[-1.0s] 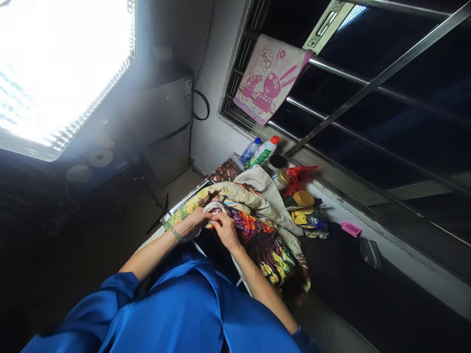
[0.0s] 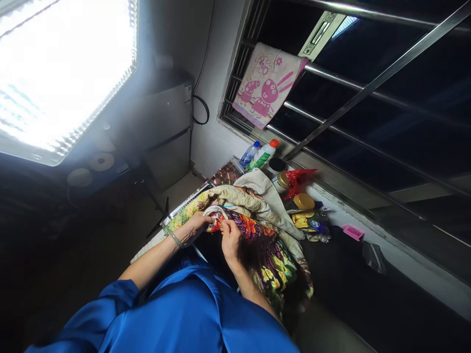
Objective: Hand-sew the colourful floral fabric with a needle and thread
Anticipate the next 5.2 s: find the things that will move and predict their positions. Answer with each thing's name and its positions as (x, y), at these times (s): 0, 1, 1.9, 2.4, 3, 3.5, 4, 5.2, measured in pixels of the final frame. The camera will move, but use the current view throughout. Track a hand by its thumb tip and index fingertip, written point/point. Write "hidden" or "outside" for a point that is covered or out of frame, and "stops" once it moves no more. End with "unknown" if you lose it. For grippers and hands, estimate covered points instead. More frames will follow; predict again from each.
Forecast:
right hand: (224, 222)/(219, 222) (218, 227)/(216, 234) (217, 229)/(212, 227) (216, 227)/(211, 227) (216, 227)/(212, 229) stops

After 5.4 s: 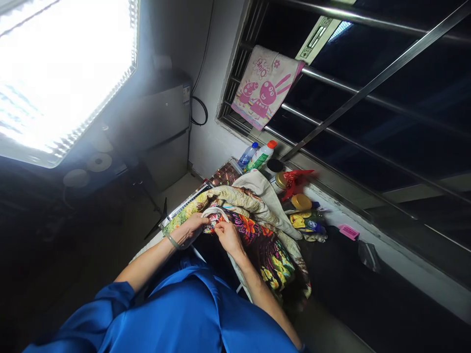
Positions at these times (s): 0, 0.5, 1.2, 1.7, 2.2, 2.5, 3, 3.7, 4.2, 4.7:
colourful floral fabric: (246, 224) (246, 224) (247, 223) (246, 223) (246, 223) (245, 223) (245, 223) (246, 224) (245, 223) (234, 228)
right hand: (215, 227)/(212, 233) (214, 227)/(213, 232) (217, 228)/(210, 228) (218, 228)/(211, 230) (216, 226)/(211, 231) (217, 226)/(210, 229) (214, 227)/(205, 223) (216, 211)/(219, 217) (224, 208)/(223, 206) (249, 230)/(242, 231)

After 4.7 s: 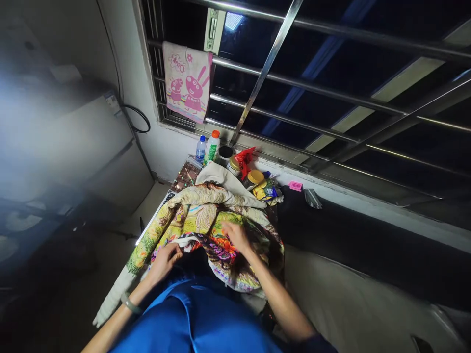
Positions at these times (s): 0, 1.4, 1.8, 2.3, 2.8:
dark brown thread bundle: hidden (218, 189) (218, 189) (237, 184) (259, 179)
right hand: (221, 223)/(217, 226) (221, 194)/(216, 187) (218, 217)/(218, 211) unknown

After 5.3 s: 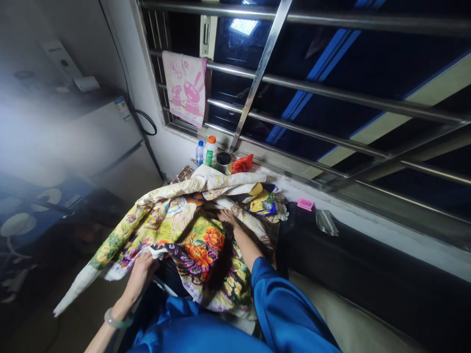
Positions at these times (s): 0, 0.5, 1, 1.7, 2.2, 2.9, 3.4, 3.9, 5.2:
colourful floral fabric: (193, 235) (192, 236) (195, 240) (192, 243) (189, 238) (183, 240) (183, 239) (186, 241) (192, 236)
left hand: (158, 259)/(158, 265) (158, 258)/(158, 264) (159, 259)/(158, 266) (149, 244)/(147, 249) (151, 246)/(149, 250) (135, 249)/(142, 253) (147, 241)/(149, 249) (149, 244)/(144, 250) (149, 238)/(154, 240)

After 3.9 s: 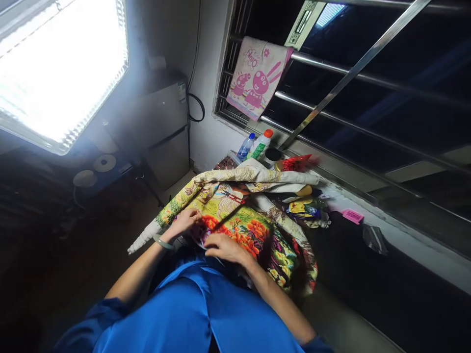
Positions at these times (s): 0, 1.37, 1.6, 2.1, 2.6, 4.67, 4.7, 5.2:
left hand: (204, 215)/(198, 219) (197, 211)/(200, 214) (208, 239)/(210, 243) (204, 221)/(201, 225) (209, 220)/(208, 225) unknown
right hand: (204, 246)/(204, 245) (238, 238)/(238, 223) (237, 226)/(236, 212) (213, 225)/(214, 210) (268, 222)/(265, 212) (298, 188)/(300, 194) (296, 190)/(300, 195) (279, 195)/(277, 191)

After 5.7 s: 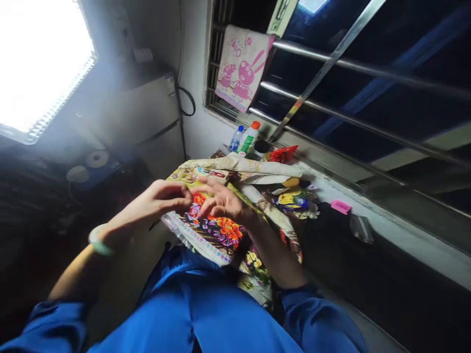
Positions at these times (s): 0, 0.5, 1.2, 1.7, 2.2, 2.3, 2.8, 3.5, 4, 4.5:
sewing needle with thread: (193, 201) (180, 195) (166, 197) (180, 201) (184, 203) (189, 211) (187, 217) (187, 215) (187, 211) (184, 210)
left hand: (184, 201)/(180, 205) (179, 194)/(174, 198) (167, 198)/(162, 203) (177, 198)/(172, 205) (186, 203)/(182, 211) (189, 210)/(186, 217) (183, 216)/(183, 220) (188, 215)/(184, 211) (187, 213)/(185, 219) (175, 198)/(175, 213)
right hand: (207, 205)/(197, 183) (179, 201)/(179, 195) (272, 173)/(284, 179) (313, 178)/(309, 178) (232, 176)/(240, 163) (190, 208)/(191, 198) (187, 211)/(193, 218) stops

